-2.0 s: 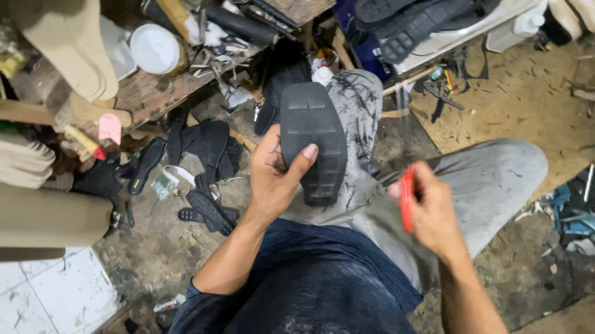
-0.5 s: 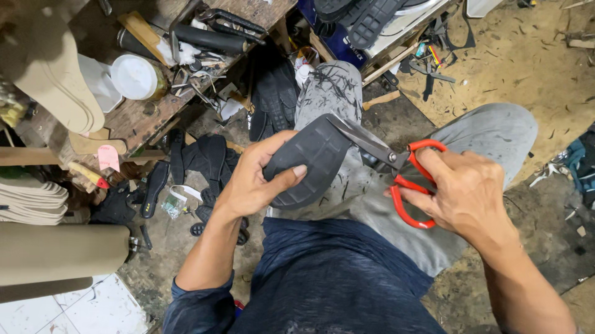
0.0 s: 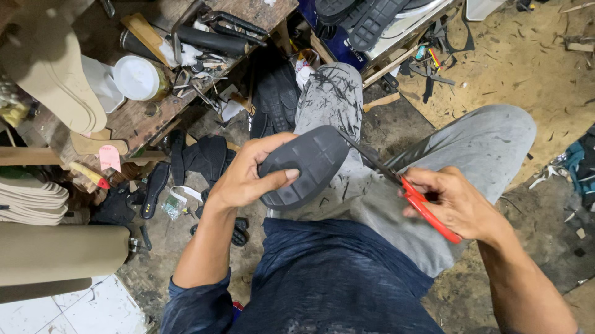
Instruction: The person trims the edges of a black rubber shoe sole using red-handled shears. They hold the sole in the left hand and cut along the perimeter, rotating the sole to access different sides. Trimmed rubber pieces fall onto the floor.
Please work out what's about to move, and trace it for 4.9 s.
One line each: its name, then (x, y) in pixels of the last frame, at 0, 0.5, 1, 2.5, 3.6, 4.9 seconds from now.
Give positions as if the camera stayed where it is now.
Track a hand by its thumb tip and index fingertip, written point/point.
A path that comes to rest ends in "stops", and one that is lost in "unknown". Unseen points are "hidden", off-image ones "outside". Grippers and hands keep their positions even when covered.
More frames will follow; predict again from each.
red-handled shears: (402, 184) (525, 114) (540, 153) (534, 138) (516, 134) (396, 169)
black rubber shoe sole: (303, 169) (255, 137) (266, 178) hidden hidden hidden
left hand: (294, 174)/(310, 148) (243, 121)/(250, 108) (250, 159)/(252, 157) (422, 109)/(433, 108) (419, 112)/(426, 112) (334, 89)/(304, 30)
right hand: (399, 212)/(406, 197) (519, 137)/(496, 143) (569, 147)/(531, 141) (511, 138)/(497, 133) (492, 132)/(482, 128) (385, 197)/(409, 186)

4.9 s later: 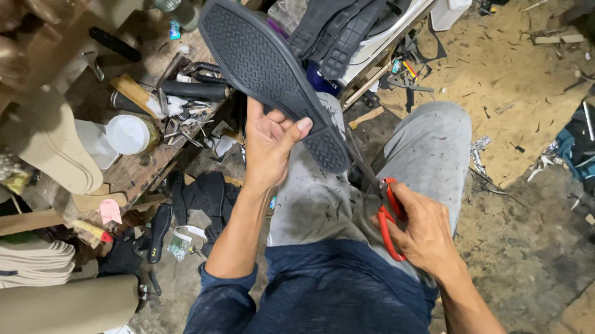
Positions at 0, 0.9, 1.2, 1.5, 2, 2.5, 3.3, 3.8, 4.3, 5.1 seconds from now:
red-handled shears: (379, 188) (374, 193) (375, 190) (375, 185) (378, 193) (368, 185) (355, 187) (359, 186) (367, 188) (376, 191)
black rubber shoe sole: (272, 83) (306, 128) (312, 137) (316, 143) (310, 128) (315, 149) (302, 149) (309, 158) (310, 163) (301, 172)
left hand: (307, 124)/(271, 75) (327, 160)/(310, 121) (329, 166)/(315, 128) (333, 173)/(317, 127) (313, 160)/(310, 132) (320, 165)/(303, 123) (306, 160)/(288, 127) (309, 168)/(298, 133) (305, 170)/(304, 137) (295, 172)/(301, 151)
right hand: (374, 217)/(395, 203) (372, 207)/(381, 199) (371, 205)/(379, 195) (368, 200)/(384, 192) (371, 211)/(376, 206) (353, 210)/(373, 186) (340, 215)/(365, 191) (347, 213)/(373, 195) (356, 215)/(377, 196) (370, 222)/(396, 201)

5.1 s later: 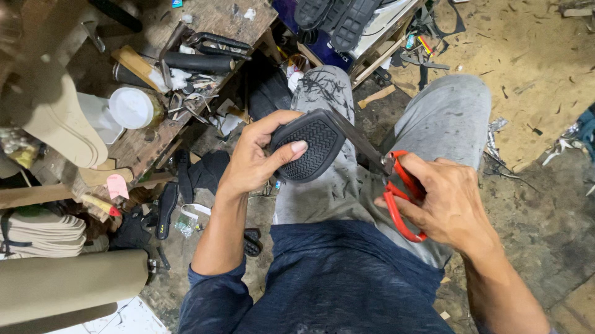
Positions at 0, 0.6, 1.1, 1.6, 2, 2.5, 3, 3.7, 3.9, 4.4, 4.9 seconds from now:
red-handled shears: (386, 167) (379, 169) (383, 168) (386, 171) (389, 168) (398, 152) (366, 161) (368, 170) (369, 171) (369, 167) (366, 172)
black rubber shoe sole: (309, 146) (308, 148) (307, 150) (305, 156) (304, 157) (278, 81) (270, 96) (278, 94) (275, 91) (283, 95) (284, 95)
left hand: (302, 146)/(308, 124) (302, 147)/(309, 125) (301, 150)/(307, 128) (299, 156)/(307, 135) (298, 159)/(304, 142) (300, 122)/(283, 89) (304, 120)/(281, 93) (303, 124)/(276, 88) (302, 124)/(273, 87) (311, 134)/(285, 92) (303, 126)/(282, 88)
right hand: (379, 199)/(407, 178) (372, 205)/(401, 181) (377, 201)/(399, 175) (384, 204)/(402, 175) (392, 198)/(410, 175) (388, 173)/(391, 168) (352, 186)/(379, 167) (357, 200)/(376, 171) (358, 199)/(381, 177) (360, 195)/(380, 175) (360, 201)/(384, 188)

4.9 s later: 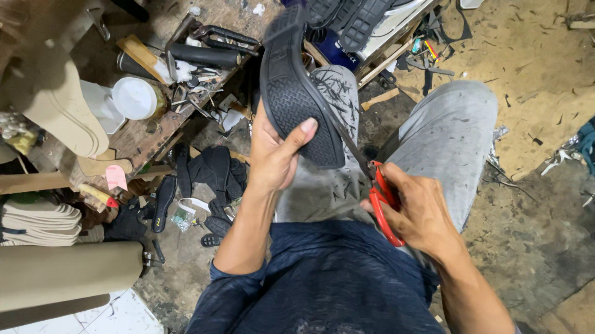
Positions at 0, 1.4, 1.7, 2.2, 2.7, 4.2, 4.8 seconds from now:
black rubber shoe sole: (293, 93) (298, 112) (297, 120) (325, 141) (331, 149) (326, 156) (308, 136)
left hand: (311, 125)/(292, 85) (305, 122)/(290, 93) (309, 124)/(289, 95) (329, 144)/(316, 115) (325, 136)/(306, 101) (320, 148)/(314, 115) (298, 146)/(309, 103)
right hand: (364, 203)/(388, 191) (364, 206)/(381, 200) (363, 202)/(374, 192) (377, 191)/(385, 181) (372, 191)/(376, 177) (367, 192)/(392, 174) (371, 197)/(397, 176)

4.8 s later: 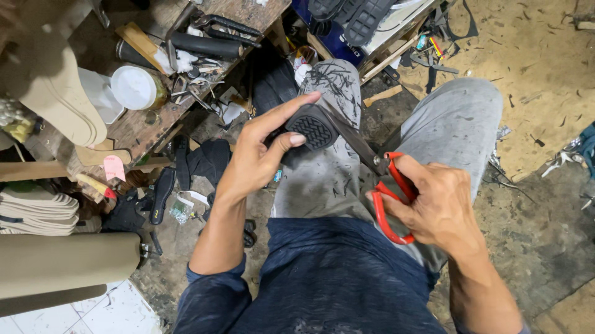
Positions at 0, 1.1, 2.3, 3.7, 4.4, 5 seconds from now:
red-handled shears: (378, 164) (401, 168) (366, 157) (388, 173) (385, 196) (380, 215)
black rubber shoe sole: (310, 130) (268, 99) (289, 98) (271, 97) (262, 217) (274, 231)
left hand: (300, 141)/(312, 96) (246, 92)/(221, 71) (302, 121)/(290, 91) (266, 117)/(277, 104) (324, 187)/(276, 186) (337, 216)/(272, 203)
right hand: (372, 194)/(399, 174) (386, 178)/(403, 166) (343, 192)/(377, 161) (377, 191)/(388, 183) (358, 222)/(396, 199) (362, 236)/(385, 228)

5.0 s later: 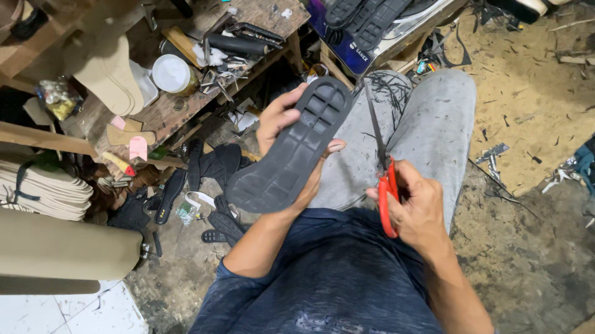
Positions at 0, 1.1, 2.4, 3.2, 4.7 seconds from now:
red-handled shears: (385, 170) (350, 153) (368, 129) (439, 112) (467, 109)
black rubber shoe sole: (293, 148) (300, 137) (214, 107) (353, 120) outside
left hand: (348, 144)/(295, 114) (315, 137)/(296, 122) (251, 114)/(254, 99) (353, 130)/(353, 98) (384, 17)/outside
right hand: (367, 189)/(389, 184) (333, 173)/(358, 155) (359, 163)/(398, 137) (413, 131)/(403, 128) (452, 142)/(505, 117)

